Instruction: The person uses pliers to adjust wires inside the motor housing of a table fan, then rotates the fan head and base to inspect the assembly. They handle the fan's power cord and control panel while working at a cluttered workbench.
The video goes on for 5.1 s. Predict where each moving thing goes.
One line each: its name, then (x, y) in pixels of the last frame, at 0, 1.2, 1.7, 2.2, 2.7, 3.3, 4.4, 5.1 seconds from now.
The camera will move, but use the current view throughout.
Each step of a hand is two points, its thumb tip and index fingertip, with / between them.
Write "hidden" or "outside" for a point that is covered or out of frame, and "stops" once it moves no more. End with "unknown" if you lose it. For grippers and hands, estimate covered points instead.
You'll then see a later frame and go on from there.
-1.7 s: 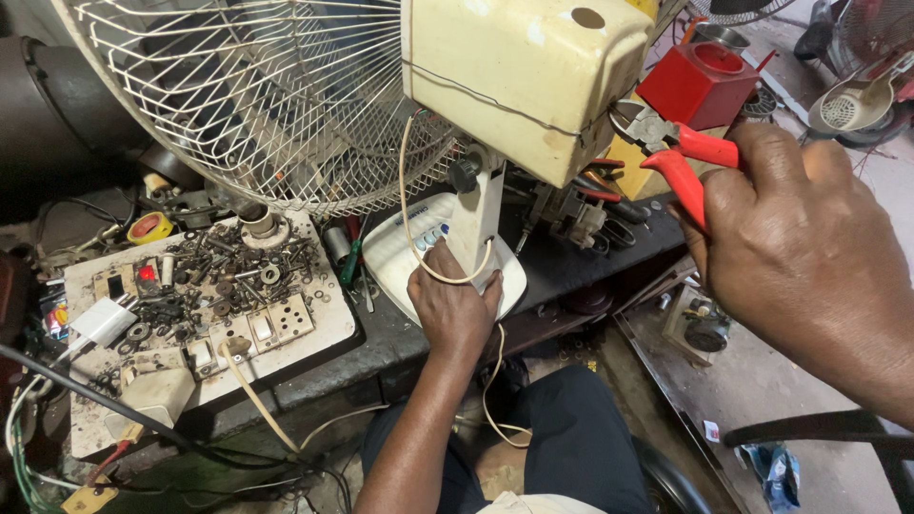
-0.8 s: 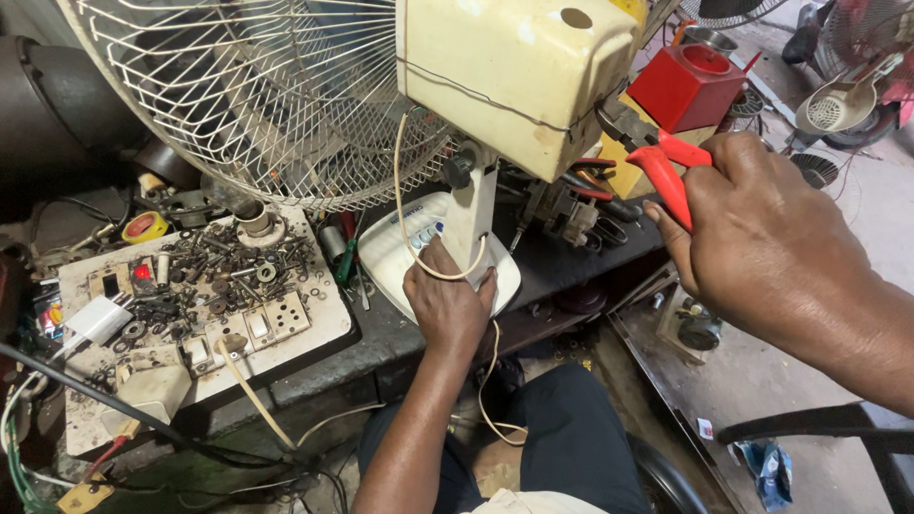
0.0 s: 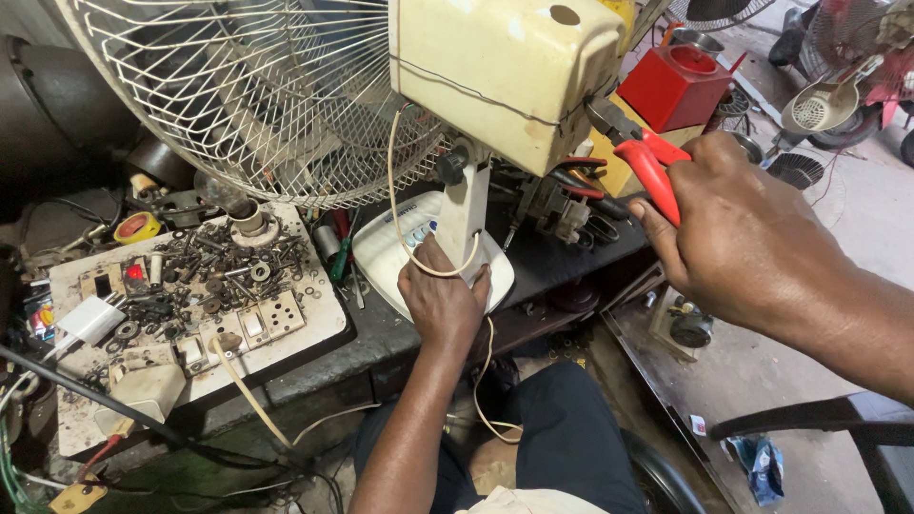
red-handled cutting pliers: (636, 144) (691, 172) (598, 171) (582, 169) stops
cream table fan: (451, 103) (420, 118) (406, 130) (415, 137) (552, 122) (535, 117) (578, 126) (579, 123)
left hand: (485, 272)/(427, 234) (483, 280)/(430, 239) (490, 283)/(435, 240) (493, 307)/(447, 268) (584, 271)/(572, 236) (603, 175)/(593, 122) (594, 149)/(614, 90) (598, 159)/(608, 124)
right hand: (634, 217)/(680, 197) (691, 238)/(704, 205) (593, 200)/(610, 195) (590, 209)/(593, 210) stops

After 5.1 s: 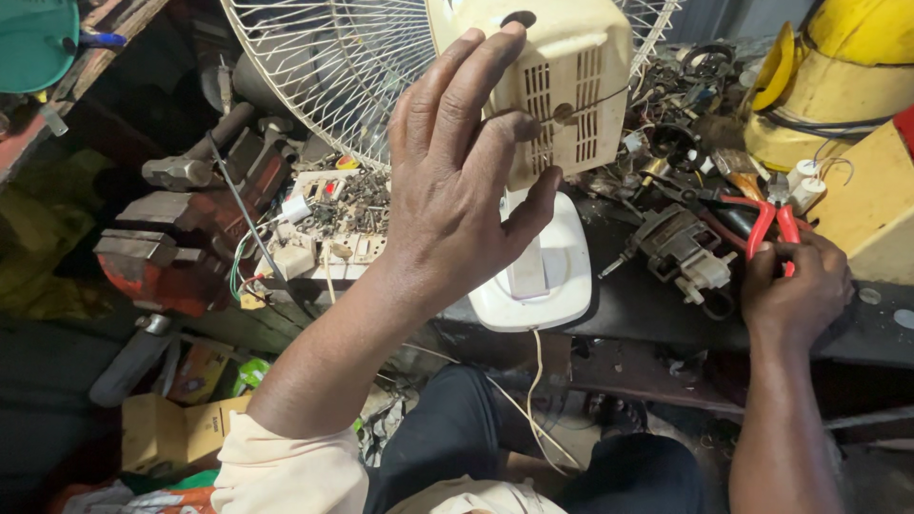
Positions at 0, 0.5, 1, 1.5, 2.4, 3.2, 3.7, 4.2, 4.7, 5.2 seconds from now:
red-handled cutting pliers: (777, 214) (776, 213) (774, 217) (770, 214) (784, 224) (785, 235) (793, 230) (800, 225) stops
cream table fan: (526, 128) (523, 119) (558, 113) (514, 122) (536, 115) (525, 111) (501, 119) stops
left hand: (542, 168)/(526, 131) (612, 172)/(607, 92) (602, 182)/(621, 90) (517, 217)/(425, 123) (504, 286)/(471, 240) (496, 291)/(493, 273) (502, 296)/(497, 283) (507, 296)/(502, 275) stops

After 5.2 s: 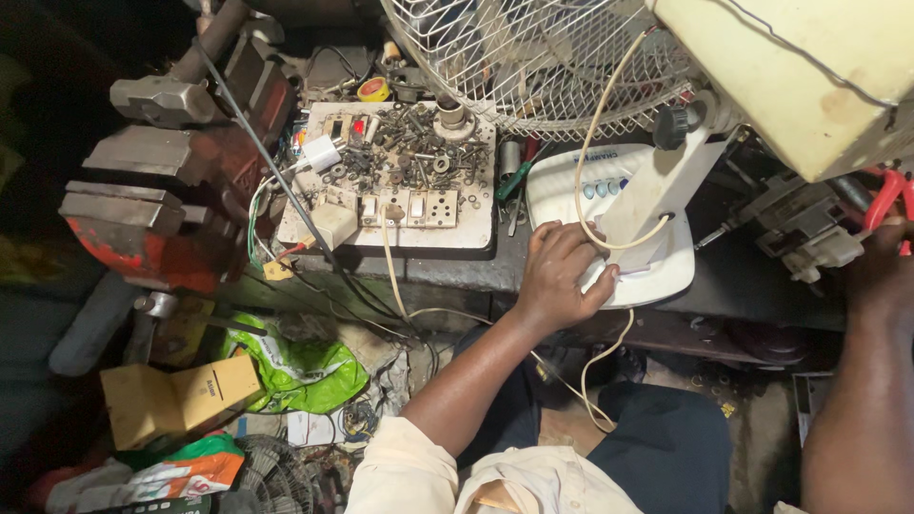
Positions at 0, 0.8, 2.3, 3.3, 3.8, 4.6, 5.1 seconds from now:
red-handled cutting pliers: (900, 186) (890, 184) (900, 209) (886, 198) (879, 192) (882, 186) (881, 179)
thin green-handled tool: (513, 183) hidden hidden (332, 105) hidden hidden hidden
left hand: (612, 270)/(601, 253) (519, 193)/(517, 189) (588, 121)/(577, 123) (326, 101)/(318, 97) (290, 34)/(267, 10) (566, 299)/(561, 271) (600, 300)/(592, 277)
right hand: (882, 222)/(861, 204) (872, 230)/(881, 238) (891, 192)/(859, 190) (853, 201)/(828, 197) (857, 220)/(855, 226) (876, 223)/(874, 237) (875, 231)/(874, 240)

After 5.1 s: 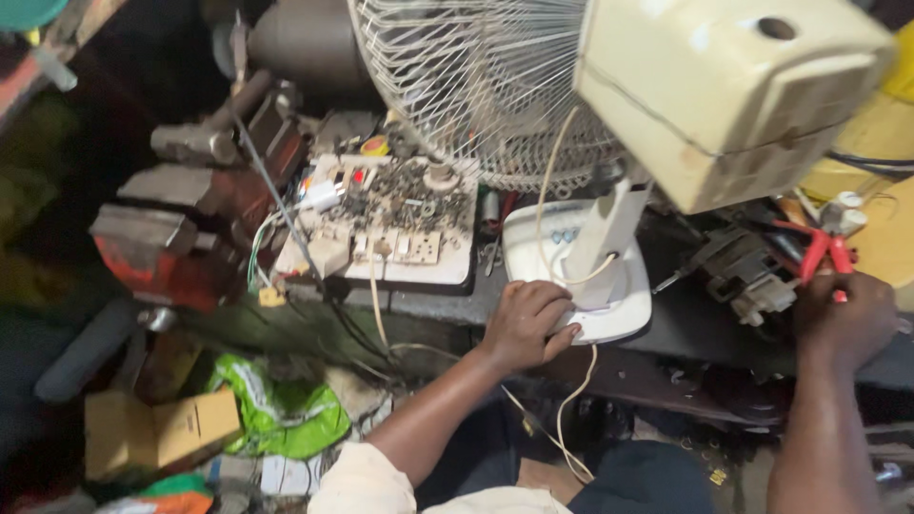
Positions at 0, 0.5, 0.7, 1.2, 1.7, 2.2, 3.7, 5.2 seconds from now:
red-handled cutting pliers: (828, 241) (851, 247) (843, 240) (844, 240) (849, 240) (845, 239) (832, 245) hidden
left hand: (576, 331)/(569, 309) (567, 310)/(560, 292) (547, 227)/(533, 201) (571, 129)/(568, 122) (593, 123)/(581, 111) (598, 151)/(593, 114) (564, 305)/(553, 290) (556, 302)/(546, 290)
right hand: (829, 288)/(831, 296) (853, 290)/(845, 297) (848, 295)/(841, 297) (849, 293)/(846, 300) (855, 294)/(850, 299) (850, 292)/(850, 299) (833, 275)/(834, 292) unknown

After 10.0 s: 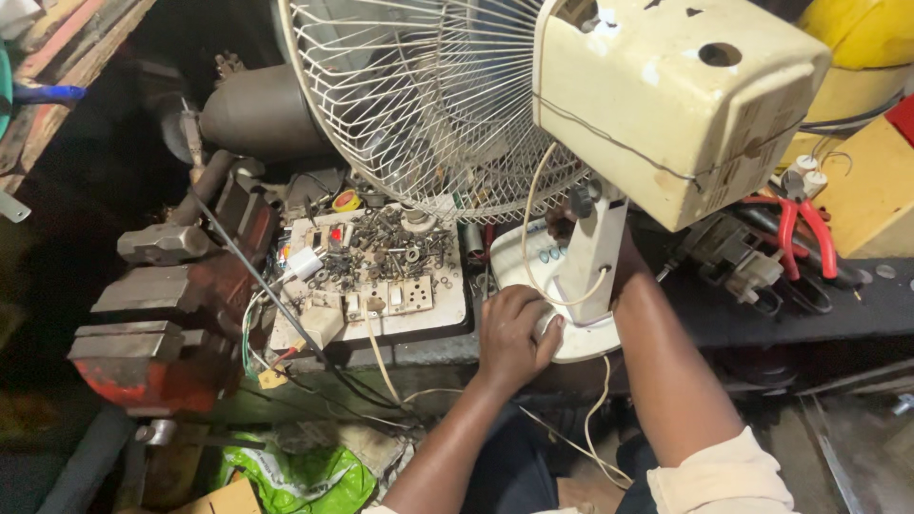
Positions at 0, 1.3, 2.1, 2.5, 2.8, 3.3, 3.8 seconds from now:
left hand: (560, 321)/(548, 305) (607, 302)/(551, 245) (609, 302)/(568, 252) (611, 305)/(572, 258) (612, 305)/(572, 256) (612, 301)/(572, 259) (588, 313)/(557, 261)
right hand: (580, 205)/(570, 213) (596, 224)/(576, 221) (607, 222)/(594, 220) (611, 226)/(601, 220) (609, 226)/(596, 218) (609, 221)/(596, 213) (614, 222)/(607, 212)

